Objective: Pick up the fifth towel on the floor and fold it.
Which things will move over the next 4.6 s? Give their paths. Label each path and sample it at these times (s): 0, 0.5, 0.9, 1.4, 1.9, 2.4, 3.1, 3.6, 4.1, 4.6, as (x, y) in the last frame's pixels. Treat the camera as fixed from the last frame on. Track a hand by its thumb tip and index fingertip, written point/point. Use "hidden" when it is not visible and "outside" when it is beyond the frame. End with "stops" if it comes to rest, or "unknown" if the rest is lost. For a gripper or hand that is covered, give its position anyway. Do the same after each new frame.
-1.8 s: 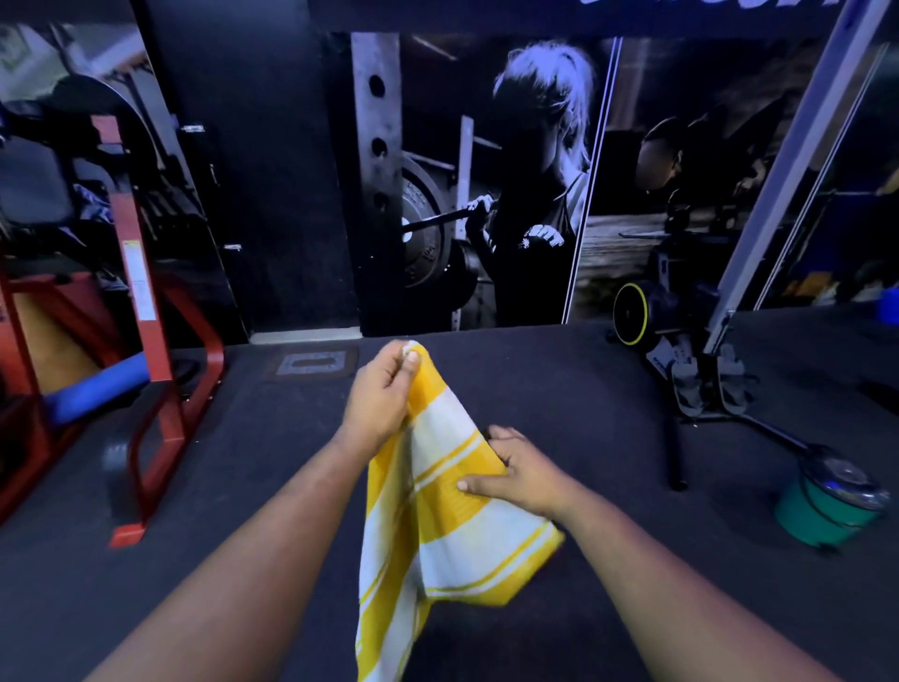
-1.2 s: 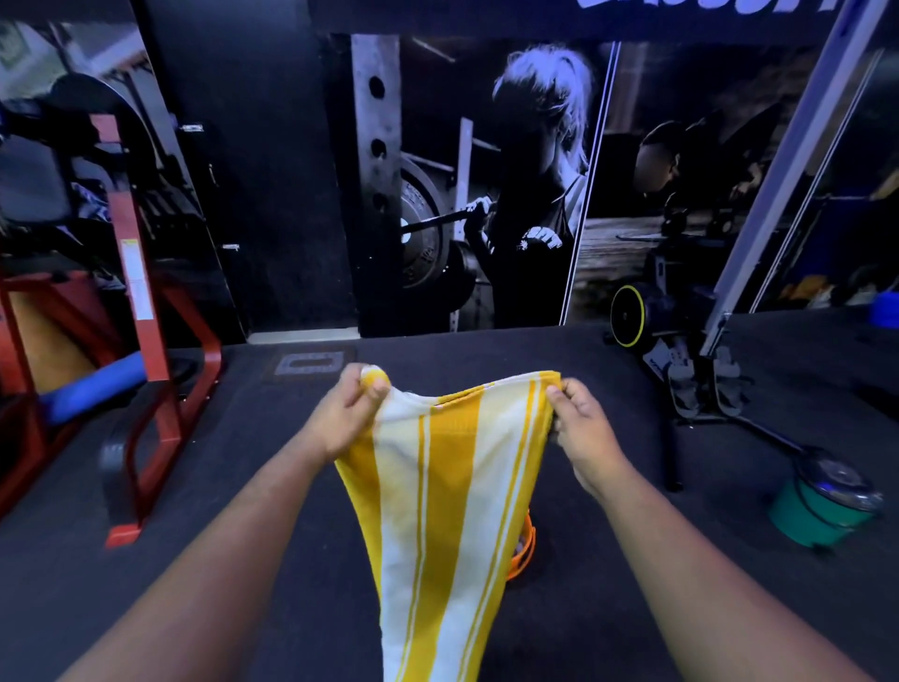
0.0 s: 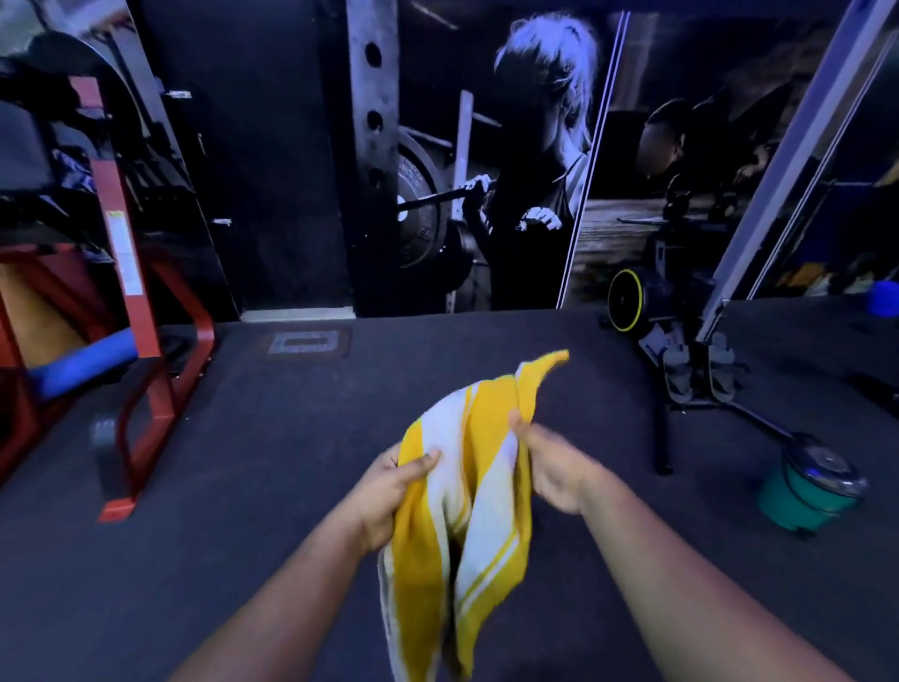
yellow and white striped towel: (461, 492) (444, 499) (470, 507) (438, 528) (441, 516) (444, 504) (447, 514) (452, 504) (475, 477) (487, 474)
left hand: (441, 458)/(449, 450) (397, 390)/(402, 392) (389, 420)/(384, 435) (390, 414)/(385, 432) (369, 412)/(368, 426) (374, 431)/(362, 425) (368, 407)/(364, 412) (377, 437)/(374, 406) (385, 388)/(375, 396) (424, 428)/(411, 405)
right hand: (496, 432)/(481, 444) (531, 409)/(512, 414) (537, 399)/(530, 409) (522, 456)/(520, 454) (531, 440)/(532, 435) (532, 449)/(532, 442) (531, 447)/(536, 437) (544, 448)/(553, 440) (578, 399)/(598, 389) (565, 378)/(563, 370)

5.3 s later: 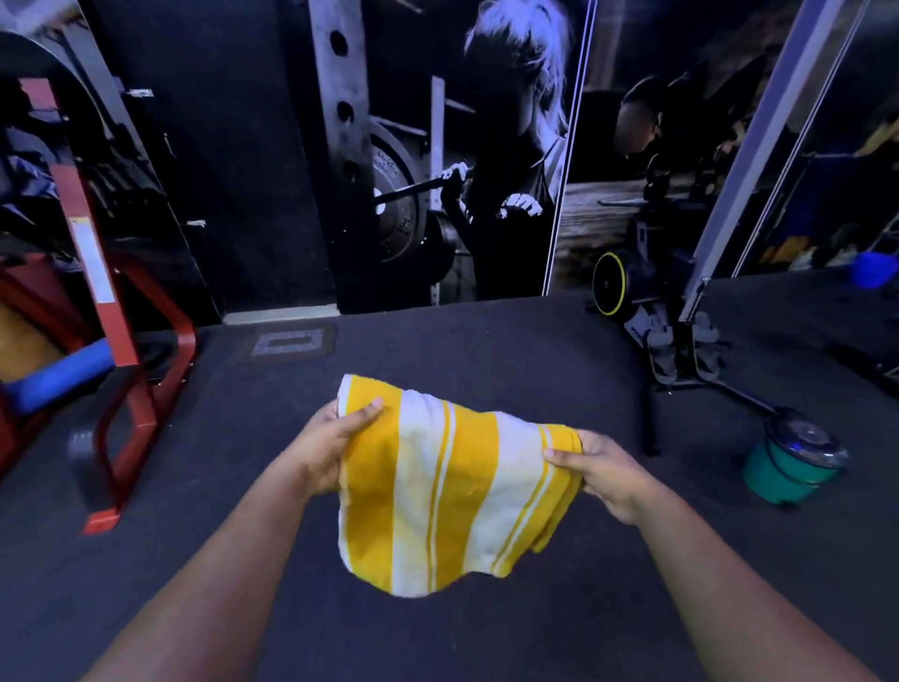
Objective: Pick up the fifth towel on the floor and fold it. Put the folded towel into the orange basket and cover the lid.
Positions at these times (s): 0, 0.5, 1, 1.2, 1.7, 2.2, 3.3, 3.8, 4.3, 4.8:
yellow and white striped towel: (447, 489) (511, 484) (497, 435) (463, 402) (439, 345) (449, 399) (449, 470) (447, 485) stops
left hand: (385, 417)/(389, 419) (441, 460)/(406, 389) (414, 410)/(404, 402) (383, 357)/(382, 371) (398, 359)/(393, 356) (406, 419)/(410, 413) unknown
right hand: (541, 458)/(537, 446) (562, 462)/(564, 411) (551, 410)/(564, 399) (517, 402)/(516, 391) (481, 357)/(488, 348) (490, 414)/(487, 406) (484, 464)/(484, 457) (454, 501)/(458, 486) (455, 501)/(463, 487) (457, 508)/(464, 490)

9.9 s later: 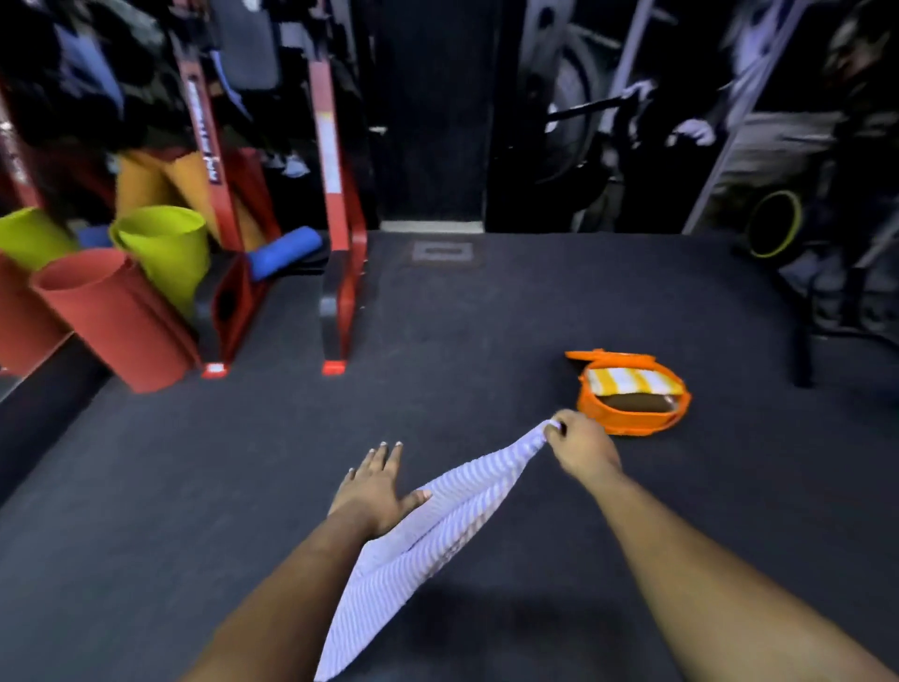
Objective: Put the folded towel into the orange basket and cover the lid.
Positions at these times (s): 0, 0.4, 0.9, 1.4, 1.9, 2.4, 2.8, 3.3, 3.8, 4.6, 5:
lilac and white thin-striped towel: (414, 541) (681, 514) (837, 432) (819, 365) (872, 354) (850, 362) (852, 362) (826, 357) (854, 359) (858, 350) (855, 349)
left hand: (442, 484)/(407, 435) (686, 418)/(644, 363) (865, 333)/(860, 300) outside/(884, 254) outside (833, 227)/(808, 243) (866, 255)/(847, 260) (779, 246)/(767, 244) (852, 273)/(839, 263) (878, 263)/(887, 277) (850, 274)/(864, 258)
right hand: (566, 426)/(567, 437) (809, 364)/(806, 372) outside (884, 306)/(876, 315) outside outside outside outside outside outside outside

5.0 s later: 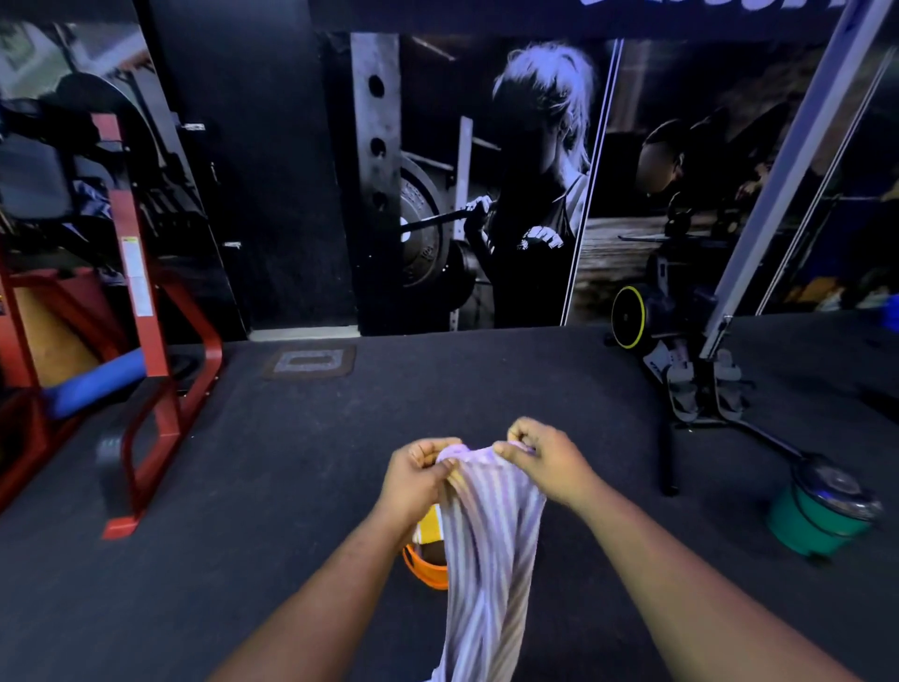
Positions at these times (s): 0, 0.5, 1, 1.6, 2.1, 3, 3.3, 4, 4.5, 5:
lilac and white thin-striped towel: (489, 555) (467, 523) (478, 496) (519, 425) (498, 551) (503, 532) (504, 531) (458, 528) (479, 517) (472, 510)
left hand: (450, 462)/(457, 442) (362, 406)/(370, 404) (456, 406)/(435, 393) (506, 478)/(497, 439) (481, 446)/(483, 448) (402, 419)/(404, 423) (400, 405)/(412, 438) (386, 401)/(361, 422) (381, 451)/(371, 450) (383, 441)/(386, 405)
right hand: (496, 455)/(525, 462) (586, 429)/(599, 424) (596, 337)/(592, 344) (504, 381)/(506, 360) (505, 450)/(508, 476) (576, 407)/(569, 403) (549, 449)/(552, 454) (564, 419)/(554, 421) (560, 445)/(562, 444) (570, 449)/(571, 425)

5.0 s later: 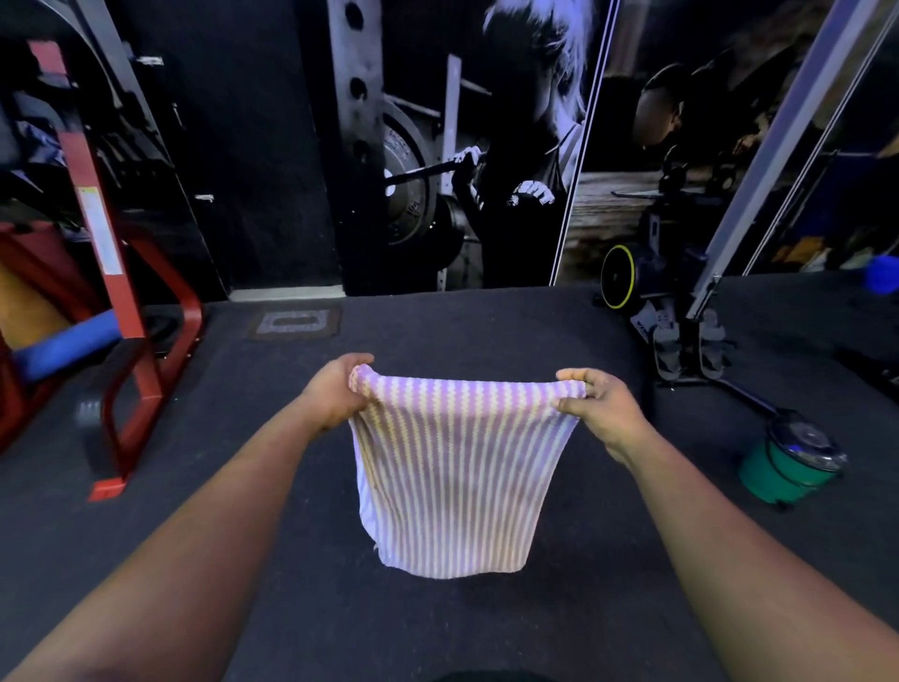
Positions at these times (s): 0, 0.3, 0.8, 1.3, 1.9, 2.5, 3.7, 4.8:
lilac and white thin-striped towel: (457, 471) (450, 475) (449, 460) (469, 442) (476, 491) (486, 450) (471, 399) (402, 457)
left hand: (365, 403)/(367, 366) (353, 384)/(351, 365) (355, 342)/(355, 354) (404, 397)/(394, 372) (402, 408)/(408, 413) (383, 424)/(382, 423) (344, 330)/(347, 335) (317, 421)/(302, 370)
right hand: (556, 409)/(558, 386) (558, 402)/(558, 381) (574, 368)/(581, 372) (558, 356)/(557, 342) (575, 418)/(567, 426) (561, 431)/(557, 419) (596, 356)/(612, 342) (486, 444)/(502, 388)

